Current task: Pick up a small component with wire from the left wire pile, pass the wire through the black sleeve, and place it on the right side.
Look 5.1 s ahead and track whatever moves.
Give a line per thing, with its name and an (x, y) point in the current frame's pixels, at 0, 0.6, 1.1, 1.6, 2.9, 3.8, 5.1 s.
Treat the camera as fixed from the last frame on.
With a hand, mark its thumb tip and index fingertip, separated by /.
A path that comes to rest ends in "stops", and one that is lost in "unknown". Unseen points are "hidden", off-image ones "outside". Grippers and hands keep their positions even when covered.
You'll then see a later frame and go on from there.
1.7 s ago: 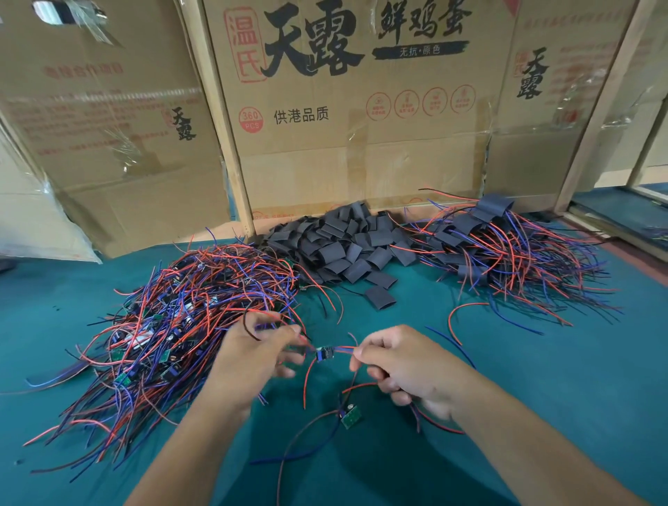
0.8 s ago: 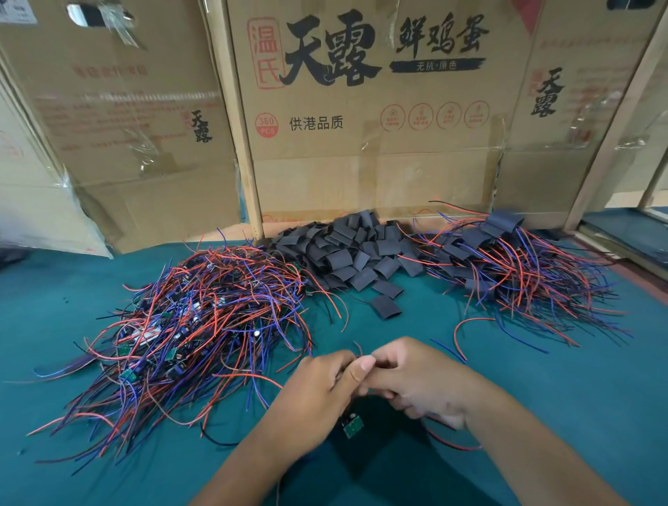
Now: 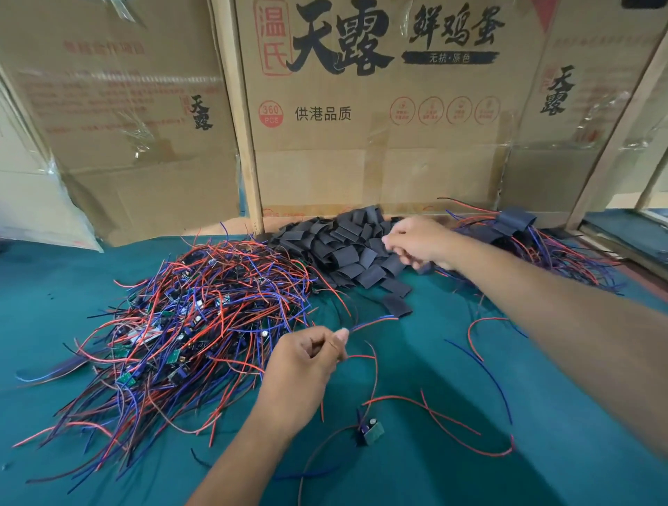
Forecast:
small circuit board with wires: (332, 340) (322, 338) (337, 337) (340, 336) (336, 338) (326, 401) (351, 352)
black sleeve: hidden (375, 251) (362, 349) (369, 345) (421, 306) (374, 371) (377, 345)
left hand: (344, 329)/(336, 367) (336, 327)/(334, 364) (345, 321)/(345, 355) (345, 323)/(346, 355) (347, 324)/(347, 357) (342, 328)/(341, 348) (352, 364)/(352, 361)
right hand: (386, 243)/(393, 252) (380, 241)/(383, 240) (374, 346)/(366, 331) (375, 350)/(360, 331) (425, 311)/(419, 289) (364, 361)/(360, 361) (380, 355)/(365, 328)

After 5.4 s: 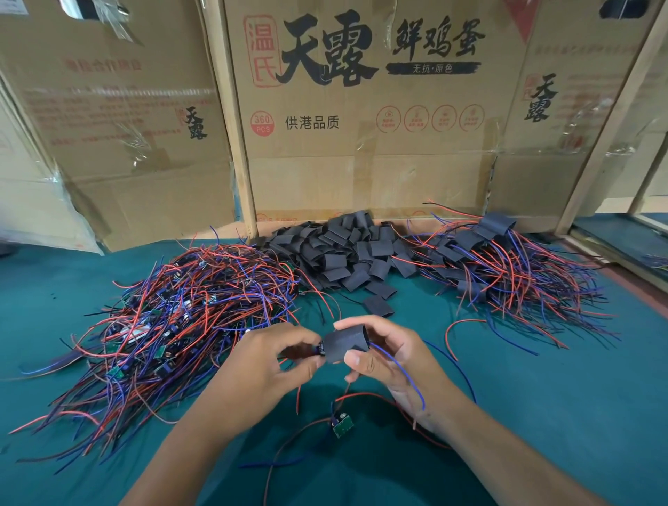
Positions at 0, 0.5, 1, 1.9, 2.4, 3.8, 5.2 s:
small circuit board with wires: (318, 349) (321, 352) (334, 347) (335, 355) (336, 351) hidden hidden
black sleeve: (344, 343) (345, 345) (354, 335) (355, 344) (349, 345) hidden (453, 248)
left hand: (319, 362)/(319, 359) (316, 364)/(319, 353) (325, 347)/(329, 360) (331, 360)/(330, 378) (336, 357)/(335, 373) (333, 361)/(326, 370) unknown
right hand: (341, 354)/(335, 326) (343, 356)/(336, 328) (352, 343)/(343, 326) (348, 358)/(345, 335) (346, 339)/(348, 348) (410, 249)/(408, 248) (158, 337)/(174, 320)

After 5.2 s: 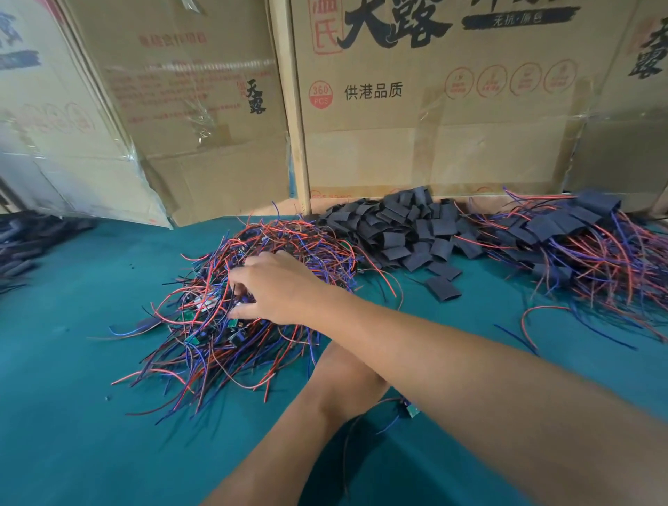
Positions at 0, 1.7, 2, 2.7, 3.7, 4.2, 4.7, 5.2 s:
small circuit board with wires: hidden hidden (281, 244) (386, 290) (389, 302) (386, 304) (390, 301) (360, 286)
right hand: (232, 308)/(244, 292) (242, 313)/(256, 312) (286, 230)/(290, 249) (398, 303)/(392, 286) (412, 325)/(412, 323) (404, 323)/(403, 333) (397, 321)/(389, 327) (395, 232)/(393, 244)

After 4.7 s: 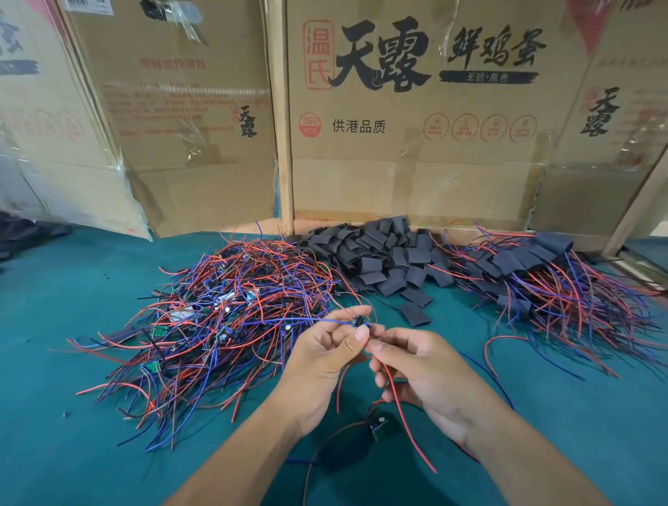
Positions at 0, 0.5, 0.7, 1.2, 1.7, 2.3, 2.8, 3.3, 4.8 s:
small circuit board with wires: (361, 323) (334, 308) (346, 318) (351, 323) (392, 362) (318, 300) (294, 287) (303, 291) (404, 358)
black sleeve: hidden hidden hidden (369, 262) (418, 365) (451, 358) (436, 383) (424, 384) (430, 366)
left hand: (368, 328)/(376, 339) (349, 315)/(348, 303) (357, 331)/(360, 313) (367, 333)/(367, 317) (407, 377)/(409, 358) (329, 305)/(330, 295) (304, 296)/(307, 283) (318, 298)/(311, 284) (397, 352)/(401, 347)
right hand: (367, 344)/(359, 349) (371, 258)/(369, 269) (342, 267)/(360, 272) (381, 261)/(378, 270) (416, 352)/(420, 376) (442, 375)/(441, 350) (417, 397)/(437, 389) (406, 397)/(425, 390) (413, 380)/(418, 356)

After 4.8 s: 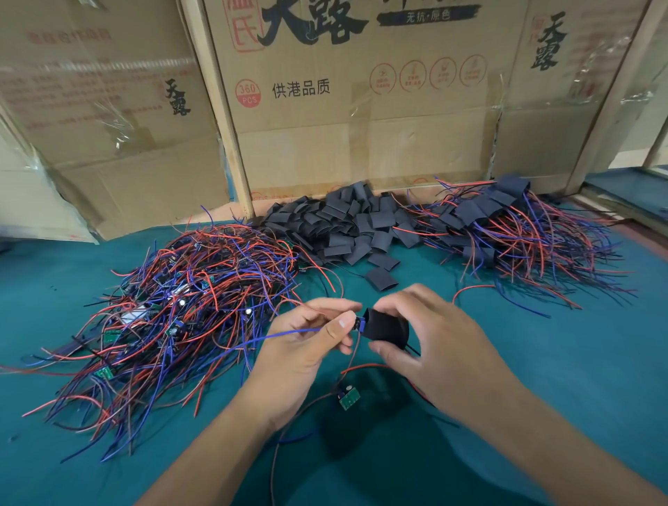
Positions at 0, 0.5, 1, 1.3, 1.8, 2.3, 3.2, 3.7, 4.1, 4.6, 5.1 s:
small circuit board with wires: (359, 323) (356, 329) (355, 335) (364, 344) (368, 366) (452, 234) hidden hidden hidden hidden hidden
black sleeve: (385, 328) (379, 333) (375, 336) (384, 350) (388, 373) (455, 235) (470, 210) stops
small circuit board with wires: hidden hidden hidden hidden hidden hidden hidden hidden (174, 212) (288, 268) (284, 265)
left hand: (350, 319)/(357, 312) (357, 317)/(351, 325) (358, 336)/(355, 330) (368, 350)/(362, 340) (371, 367)/(363, 358) (336, 310)/(337, 315) (336, 331)/(329, 331) (182, 317)/(162, 313) (179, 189)/(179, 205) (276, 255)/(290, 259) (275, 257)/(280, 267)
right hand: (372, 344)/(375, 319) (370, 353)/(370, 326) (364, 357)/(361, 323) (386, 344)/(386, 347) (381, 365)/(381, 369) (447, 230)/(446, 239) (336, 280)/(347, 279) (391, 298)/(390, 297) (393, 298)/(392, 301) (401, 280)/(400, 284) (372, 291)/(396, 287)

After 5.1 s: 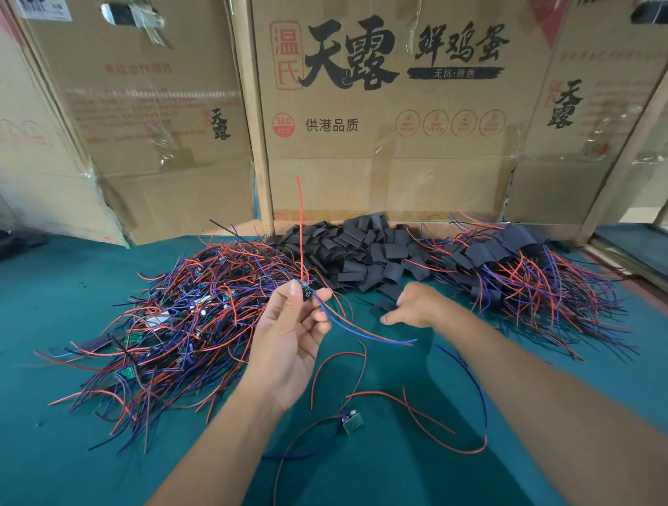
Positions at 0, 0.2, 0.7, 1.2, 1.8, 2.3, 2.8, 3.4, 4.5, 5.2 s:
small circuit board with wires: (306, 291) (300, 288) (293, 287) (292, 283) (278, 280) (286, 284) (288, 285) (316, 297) (378, 338) (380, 343)
black sleeve: (388, 307) (387, 309) (387, 309) (395, 309) (406, 340) (405, 356) (407, 352) (401, 357) (406, 345) (408, 348)
left hand: (299, 283)/(302, 293) (293, 281)/(296, 290) (286, 280)/(291, 288) (283, 278)/(286, 283) (267, 273)/(272, 281) (274, 276)/(278, 285) (278, 277)/(281, 284) (311, 290)/(312, 295) (373, 331)/(365, 340) (381, 341)/(375, 350)
right hand: (380, 320)/(404, 319) (384, 323)/(401, 307) (382, 315)/(406, 319) (385, 318)/(385, 317) (394, 347)/(380, 327) (396, 359)/(371, 336) (394, 356)/(376, 332) (377, 368)/(368, 341) (381, 357)/(390, 326) (383, 356)/(381, 325)

